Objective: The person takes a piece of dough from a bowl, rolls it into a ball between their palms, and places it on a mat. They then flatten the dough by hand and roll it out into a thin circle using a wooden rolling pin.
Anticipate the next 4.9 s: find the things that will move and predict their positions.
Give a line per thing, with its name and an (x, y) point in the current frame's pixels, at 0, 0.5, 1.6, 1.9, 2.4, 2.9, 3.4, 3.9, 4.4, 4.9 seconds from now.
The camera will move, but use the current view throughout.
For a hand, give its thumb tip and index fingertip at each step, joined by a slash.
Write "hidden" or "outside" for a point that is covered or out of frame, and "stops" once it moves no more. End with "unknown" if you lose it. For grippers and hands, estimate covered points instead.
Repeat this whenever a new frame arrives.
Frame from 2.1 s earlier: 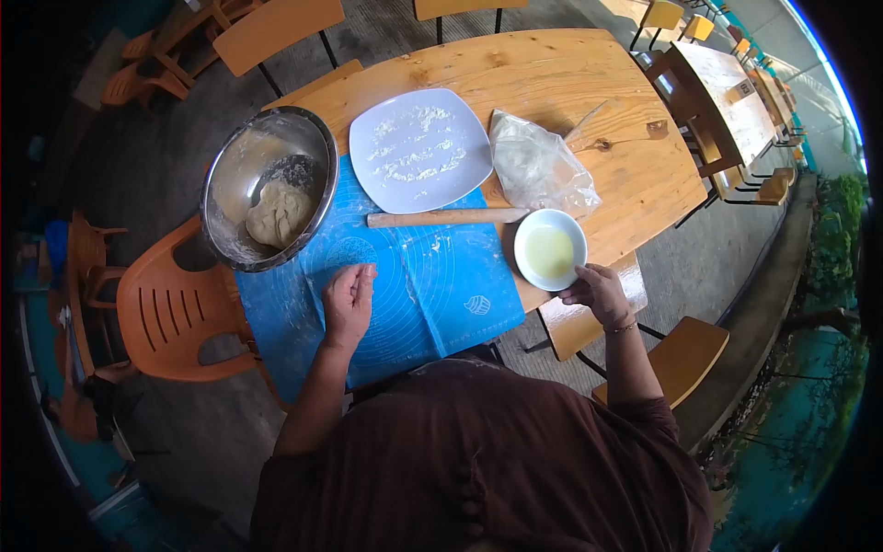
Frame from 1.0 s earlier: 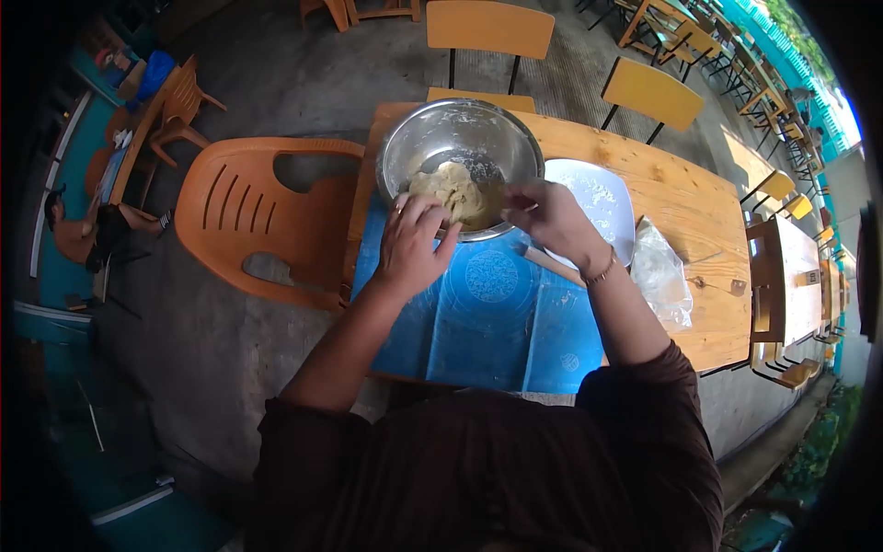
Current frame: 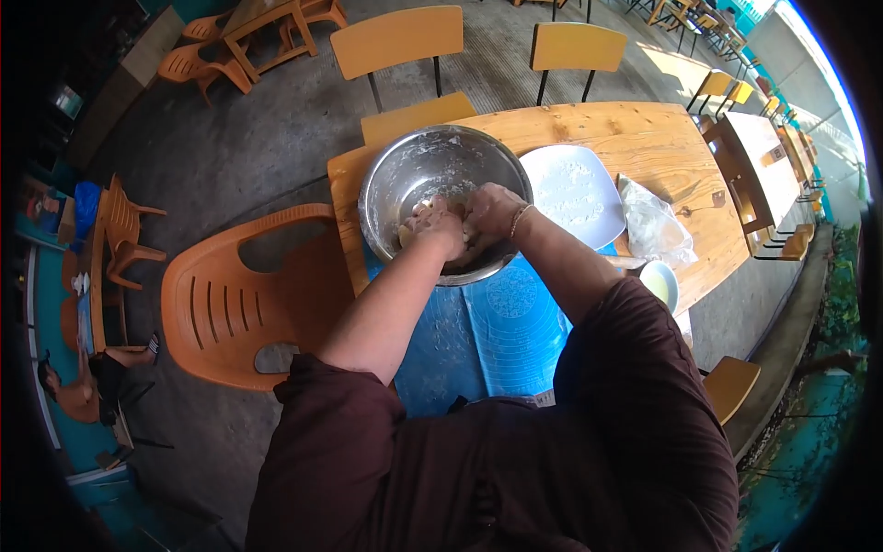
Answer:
small piece of dough: hidden hidden (535, 211) (540, 212) (490, 279) hidden hidden hidden hidden hidden
left hand: (465, 243)/(459, 212) (474, 242)/(452, 205) (470, 240)/(465, 215) (458, 234)/(454, 207) (480, 224)/(504, 248) (530, 278)/(555, 243) (522, 283)/(558, 254) (515, 323)/(502, 292) (516, 352)/(504, 318) (530, 363)/(501, 320)
right hand: (468, 224)/(477, 219) (488, 240)/(486, 234) (524, 212)/(526, 219) (553, 188)/(528, 207) (512, 276)/(521, 256) (529, 321)/(533, 251) (529, 341)/(513, 289) (556, 328)/(547, 313) (559, 342)/(545, 319) (551, 360)/(545, 319)

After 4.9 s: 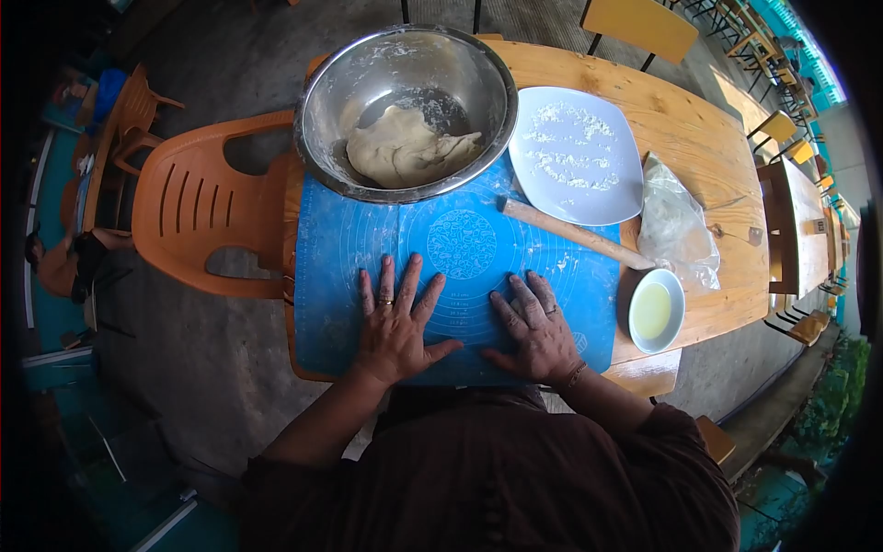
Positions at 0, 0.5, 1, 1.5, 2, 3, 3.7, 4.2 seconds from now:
small piece of dough: hidden hidden hidden hidden hidden hidden (456, 308) (416, 283)
left hand: (459, 342)/(439, 274) (455, 337)/(436, 274) (448, 328)/(433, 275) unknown
right hand: (490, 349)/(497, 293) (501, 332)/(496, 298) (509, 330)/(503, 308) (502, 338)/(506, 307) (498, 341)/(507, 306) (524, 329)/(519, 304) (733, 310)/(715, 295) (699, 207)/(693, 210)

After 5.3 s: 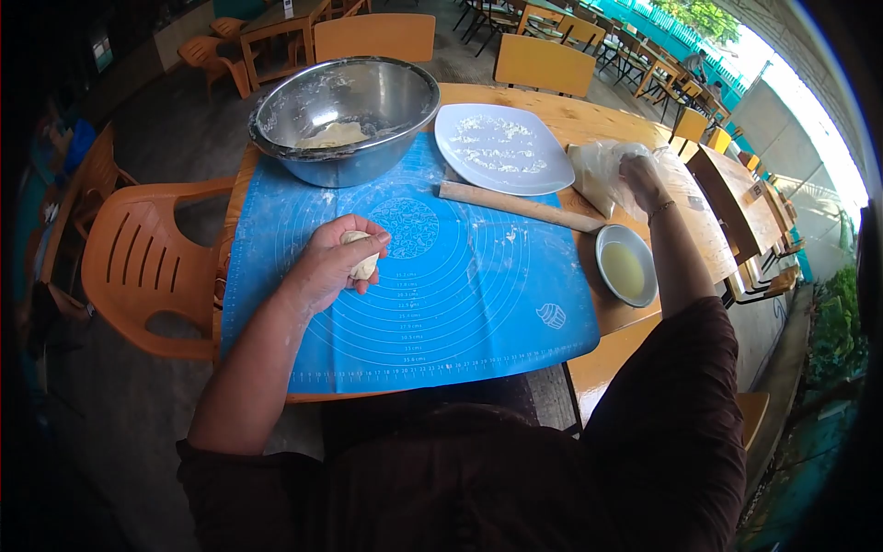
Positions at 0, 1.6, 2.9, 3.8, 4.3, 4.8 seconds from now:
small piece of dough: (362, 255) (364, 254) (313, 221) (324, 223) (330, 224) (347, 245)
clear plastic bag of flour: (614, 178) (632, 169) (637, 191) stops
left hand: (388, 234)/(384, 236) (391, 238)/(389, 238) (317, 185)/(315, 189) (321, 183)/(328, 194) (348, 209)/(339, 208) (374, 243)/(357, 228)
right hand: (618, 159)/(614, 163) (648, 148)/(651, 147) (370, 347)/(380, 272) (343, 253)/(371, 200) (397, 343)/(404, 272) (489, 288)/(520, 239)

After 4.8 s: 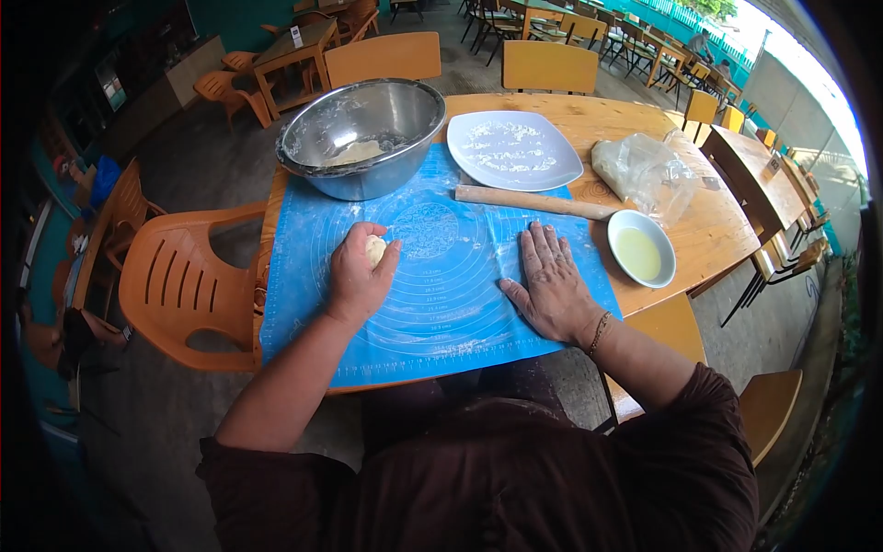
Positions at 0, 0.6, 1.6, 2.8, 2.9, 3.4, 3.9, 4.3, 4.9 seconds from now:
small piece of dough: (374, 250) (365, 246) hidden (437, 210) (455, 220) (452, 222) (450, 223) (446, 221) (440, 217)
left hand: (398, 246)/(382, 234) (390, 238)/(375, 229) (404, 190)/(455, 193) (414, 160)/(444, 173) (423, 173)/(447, 172) (392, 178)/(455, 169) (406, 188)/(459, 195) (385, 189)/(433, 177) (412, 187)/(463, 183)
right hand: (507, 280)/(534, 232) (526, 276)/(545, 235) (425, 215)/(435, 186) (481, 152)/(447, 173) (457, 148)/(429, 169) (435, 188)/(439, 167) (488, 150)/(466, 160) (413, 203)/(412, 177) (438, 191)/(448, 157)

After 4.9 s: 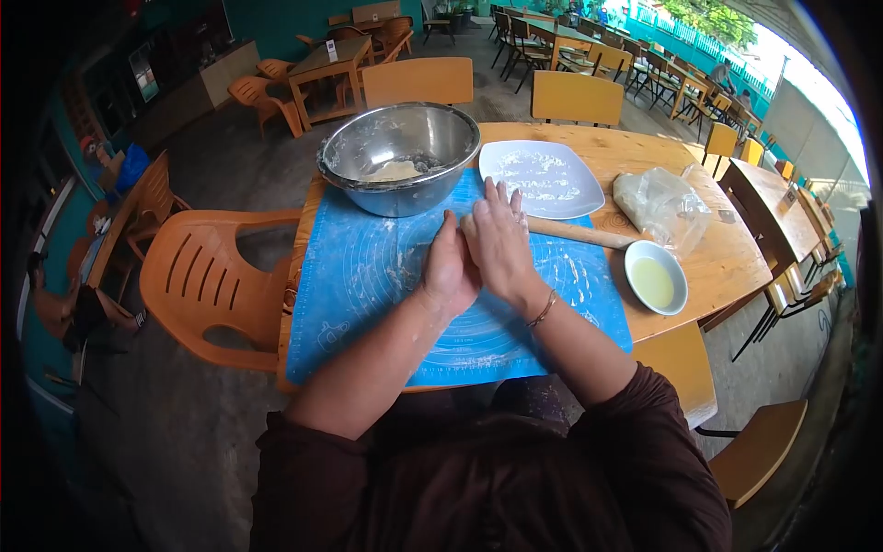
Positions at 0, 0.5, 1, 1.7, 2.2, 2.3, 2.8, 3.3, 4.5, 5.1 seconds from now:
small piece of dough: (470, 237) (493, 212) (460, 241) (464, 252) (464, 258) (464, 261) (472, 251) stops
left hand: (446, 208)/(493, 208) (435, 201)/(484, 206) (430, 211)/(483, 205) (482, 233)/(468, 237) (478, 245)/(466, 245) (479, 248)/(465, 247) (485, 239)/(463, 229) (481, 239)/(466, 224) (484, 240)/(469, 222) (477, 243)/(469, 226)
right hand: (472, 213)/(482, 182) (488, 207)/(488, 197) (452, 211)/(465, 186) (498, 216)/(504, 226) (483, 239)/(493, 240) (482, 241)/(493, 243) (493, 223)/(496, 227) (580, 219)/(572, 236) (581, 471)/(581, 464) (585, 462)/(584, 456)

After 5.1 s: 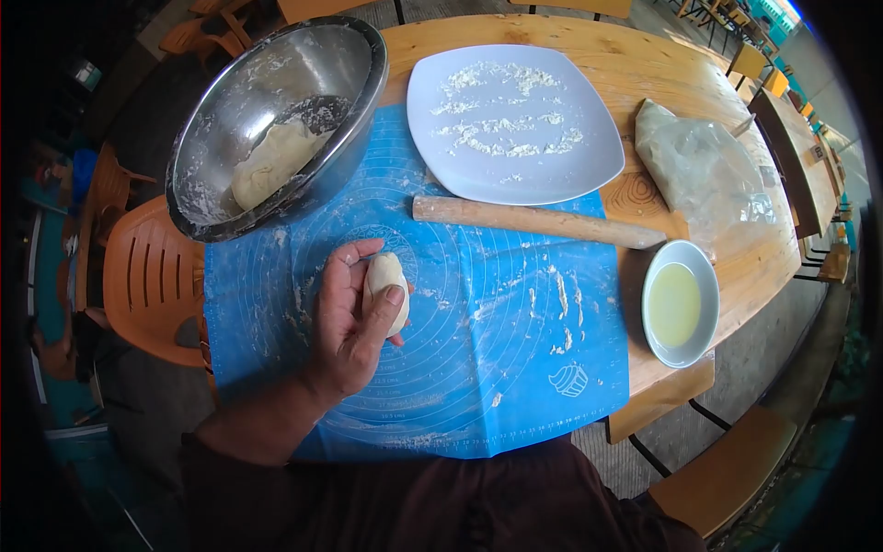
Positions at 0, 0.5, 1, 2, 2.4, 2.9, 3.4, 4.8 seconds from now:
small piece of dough: (386, 291) (393, 292) (394, 292) (395, 289) (387, 293) (375, 317) (364, 332) (363, 389)
wooden rolling pin: (541, 222) (541, 222) (541, 222) (541, 222) (541, 222) (541, 222) (538, 231) (405, 353)
left hand: (391, 286)/(383, 241) (400, 294)/(387, 252) (401, 289)/(381, 250) (412, 288)/(387, 226) (407, 290)/(381, 230) (399, 295)/(374, 239) (378, 295)/(376, 243) (252, 366)/(244, 344)
right hand: (568, 436)/(569, 426) (573, 435)/(573, 425) (576, 435)/(575, 424) (569, 441)/(569, 429) (593, 446)/(586, 433) (592, 352)/(598, 330) (553, 240)/(547, 226) (428, 378)/(414, 341)

